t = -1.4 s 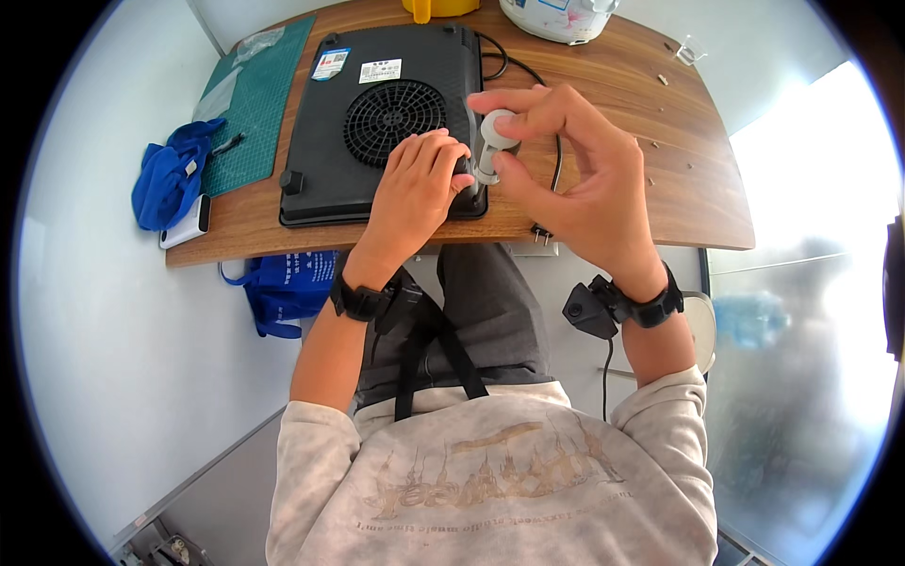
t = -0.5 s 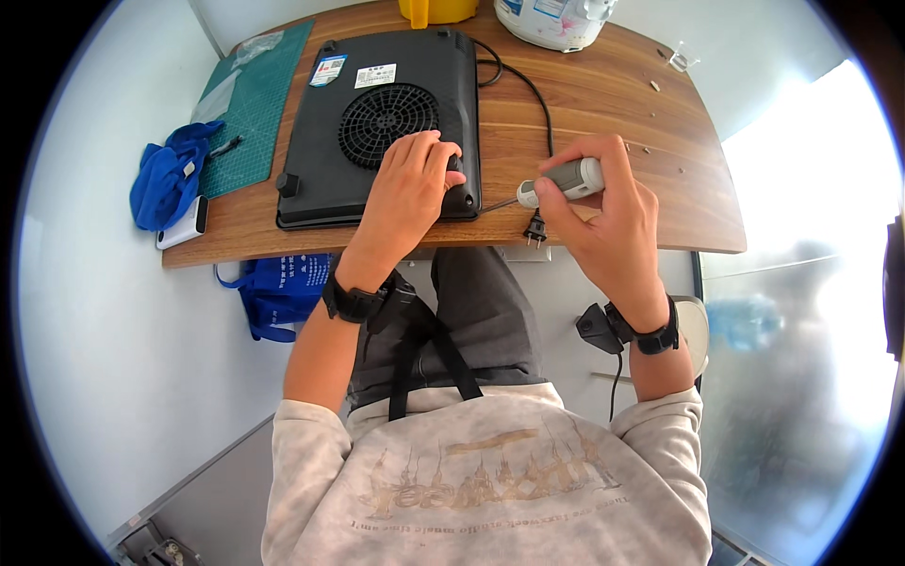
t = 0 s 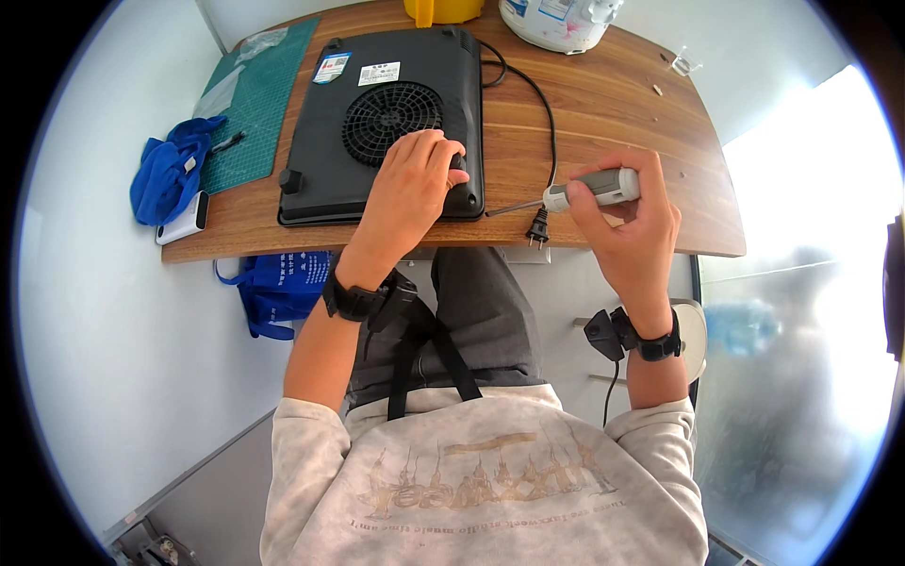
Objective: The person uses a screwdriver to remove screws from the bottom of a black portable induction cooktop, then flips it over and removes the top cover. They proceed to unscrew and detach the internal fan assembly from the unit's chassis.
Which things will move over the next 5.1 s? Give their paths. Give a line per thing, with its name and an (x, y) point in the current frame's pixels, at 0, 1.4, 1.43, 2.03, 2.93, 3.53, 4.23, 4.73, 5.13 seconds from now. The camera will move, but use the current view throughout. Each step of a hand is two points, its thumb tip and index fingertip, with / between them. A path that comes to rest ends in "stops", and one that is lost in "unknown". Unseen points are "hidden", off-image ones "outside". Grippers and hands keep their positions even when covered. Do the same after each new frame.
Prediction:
grey and white screwdriver: (568, 195) (568, 218) (568, 218) (564, 234) (531, 259) (535, 259) (544, 258) (547, 266) (534, 266)
right hand: (573, 184)/(602, 168) (589, 205)/(612, 209) (589, 204)/(612, 209) (571, 228)/(603, 239) (543, 286)/(530, 258) (549, 281)/(539, 250) (554, 280)/(546, 247) (555, 288)/(553, 254) (537, 282)/(530, 258)

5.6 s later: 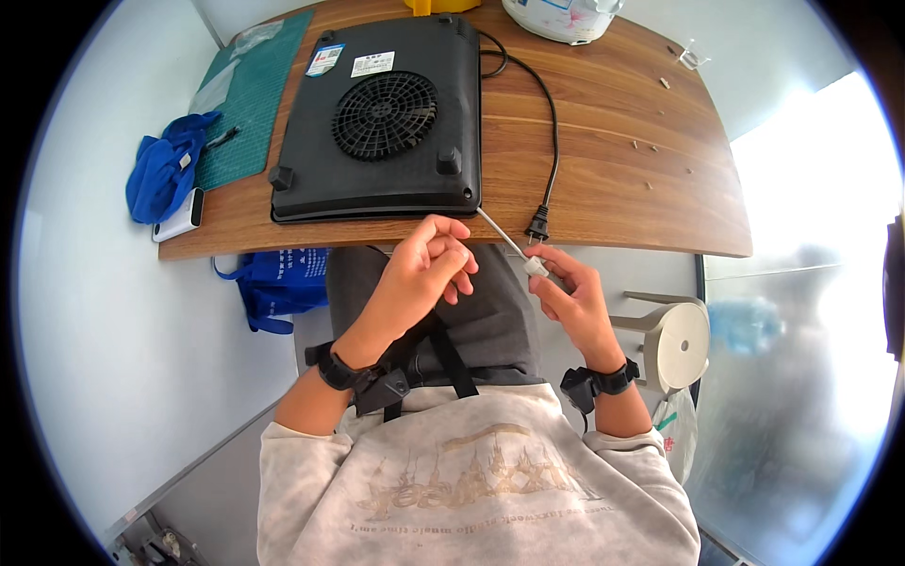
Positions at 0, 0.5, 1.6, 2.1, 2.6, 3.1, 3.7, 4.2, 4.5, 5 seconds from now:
grey and white screwdriver: (533, 265) (540, 272) (498, 202) (491, 191) (515, 203) (534, 243) (536, 243) (536, 246) (536, 251) (536, 254)
left hand: (459, 241)/(465, 235) (441, 211)/(456, 211) (445, 213)/(460, 211) (443, 215)/(458, 213) (444, 220)/(462, 213) (446, 225)/(465, 206) (444, 223)/(465, 207) (444, 223)/(465, 205) (442, 223)/(464, 206) (443, 233)/(463, 205)
right hand: (535, 282)/(527, 255) (547, 289)/(543, 266) (486, 202)/(483, 195) (480, 191)/(485, 183) (504, 216)/(513, 203) (544, 266)/(538, 235) (544, 265)/(538, 234) (545, 269)/(539, 238) (539, 270)/(536, 239) (543, 274)/(536, 246)

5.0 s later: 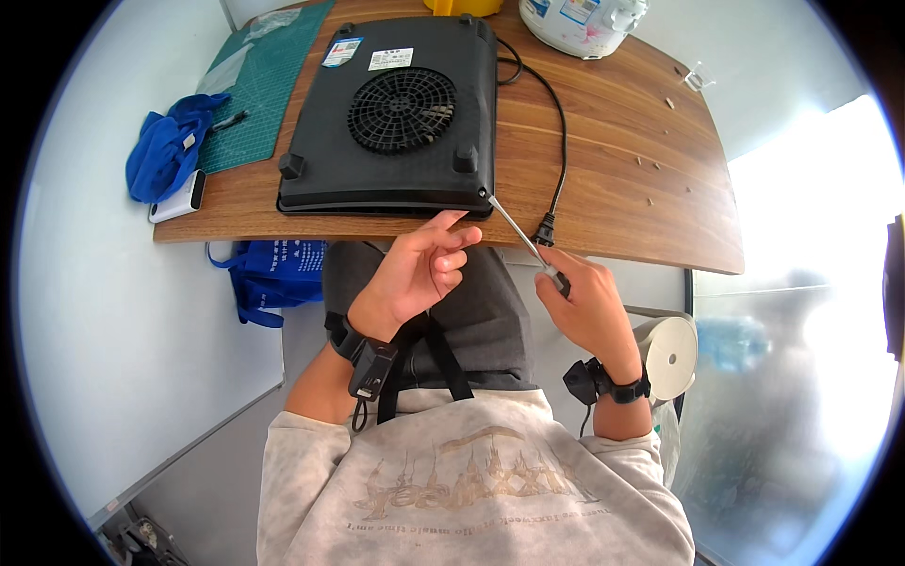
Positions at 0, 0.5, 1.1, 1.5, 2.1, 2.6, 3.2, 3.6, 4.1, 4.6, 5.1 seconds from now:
grey and white screwdriver: (542, 260) (539, 266) (532, 268) (533, 268) (533, 268) (539, 269) (599, 261) (549, 290) (563, 279) (562, 268) (680, 211)
small silver screw: (482, 191) (484, 195) (483, 193) (484, 194) (484, 194) (493, 197) (579, 182) (504, 216) (524, 262) hidden hidden
left hand: (452, 234)/(473, 208) (455, 240)/(473, 208) (454, 233)/(472, 206) (455, 235)/(473, 213) (456, 238)/(474, 210) (457, 235)/(477, 208) (466, 230)/(477, 228) (510, 229)/(518, 212) (521, 261)/(528, 264) (535, 288)/(532, 300) (326, 214)/(338, 211)
right hand: (547, 280)/(542, 253) (545, 279)/(525, 259) (536, 280)/(513, 262) (536, 280)/(514, 263) (537, 283)/(518, 264) (542, 282)/(523, 262) (598, 270)/(597, 257) (556, 303)/(547, 288) (552, 296)/(553, 279) (545, 289)/(549, 284) (671, 214)/(672, 218)

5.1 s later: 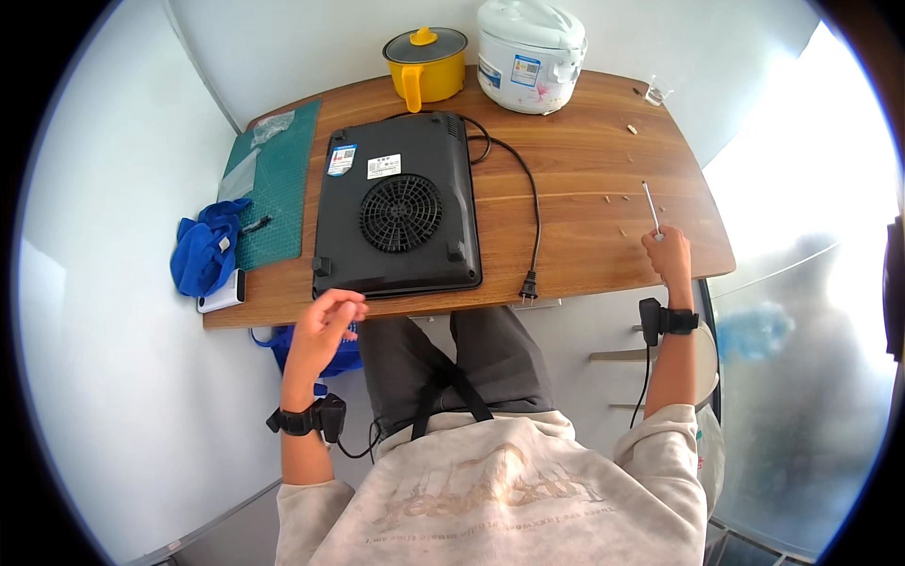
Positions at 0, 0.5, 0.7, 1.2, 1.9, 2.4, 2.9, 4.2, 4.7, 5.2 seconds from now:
grey and white screwdriver: (658, 231) (653, 229) (585, 245) (495, 229) (547, 200) (465, 148) (377, 259) (531, 261) (551, 253) (565, 242)
black induction cooktop body: (397, 207) (397, 207) (396, 208) (399, 206) (437, 208) (412, 180) (368, 230) (415, 233) (412, 236) (401, 248)
black cooktop top cover: hidden hidden hidden hidden (520, 186) (443, 159) (354, 219) (413, 227) (409, 223) (391, 191)
left hand: (354, 302)/(363, 297) (359, 299)/(341, 257) (335, 272)/(314, 249) (339, 251)/(317, 236) (383, 297)/(374, 262) (379, 267)/(380, 235) (284, 278)/(321, 254) (358, 269)/(350, 252) (337, 258)/(335, 238) (311, 262)/(309, 235)
right hand: (649, 237)/(653, 239) (639, 234)/(642, 235) (572, 252)/(572, 250) (472, 232)/(473, 224) (506, 198)/(520, 205) (411, 153)/(431, 162) (359, 292)/(359, 254) (507, 285)/(523, 263) (513, 267)/(527, 252) (505, 263)/(520, 212)

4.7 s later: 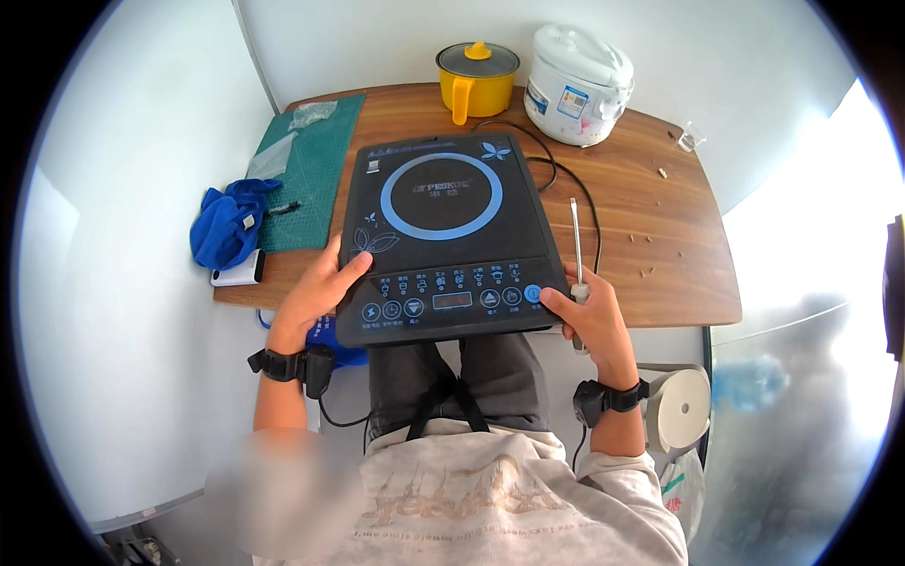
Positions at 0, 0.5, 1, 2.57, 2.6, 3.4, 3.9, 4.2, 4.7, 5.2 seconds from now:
grey and white screwdriver: (578, 283) (599, 275) (457, 205) (545, 294) (546, 295) (572, 287) (567, 293) (566, 297) (566, 302) (560, 311)
black induction cooktop body: (450, 246) (440, 257) (428, 270) (414, 253) (415, 255) (445, 244) (448, 243) (447, 242) (445, 242) (445, 235)
black cooktop top cover: (447, 233) (437, 198) (355, 210) (245, 233) (245, 233) (263, 229) stops
left hand: (369, 255)/(367, 235) (343, 255)/(342, 227) (307, 268)/(303, 242) (241, 284)/(230, 271) (240, 285)/(230, 272) (247, 290)/(250, 292) (325, 299)/(328, 294) (387, 293)/(357, 262) (372, 296)/(355, 261) (375, 318)/(353, 278)
right hand: (543, 292)/(555, 279) (543, 287)/(560, 240) (406, 221)/(413, 191) (515, 307)/(499, 286) (516, 306)/(501, 283) (550, 297)/(553, 273) (549, 300)/(553, 271) (547, 301)/(551, 274) (546, 302)/(552, 278) (546, 320)/(555, 301)

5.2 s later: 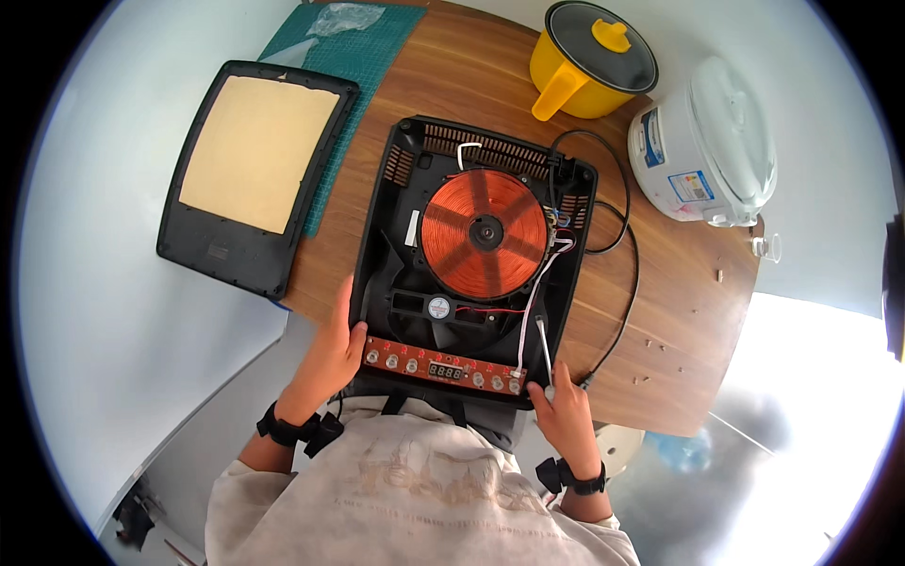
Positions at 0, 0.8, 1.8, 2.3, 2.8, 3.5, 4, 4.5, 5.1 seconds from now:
grey and white screwdriver: (550, 382) (638, 391) (650, 348) (630, 307) (590, 197) (584, 186) (584, 188) (581, 187) (577, 183)
left hand: (363, 326)/(348, 273) (383, 407)/(371, 374) (437, 311)/(425, 288) (435, 246)/(426, 223) (487, 215)/(498, 171) (496, 191)/(509, 175) (490, 207)/(514, 170) (488, 200)/(519, 172) (492, 206)/(519, 172)
right hand: (534, 386)/(551, 367) (634, 409)/(637, 383) (666, 362)/(663, 341) (646, 321)/(646, 304) (607, 194)/(604, 198) (599, 182)/(595, 186) (594, 183)/(593, 188) (594, 180)/(592, 187) (589, 175)/(588, 178)

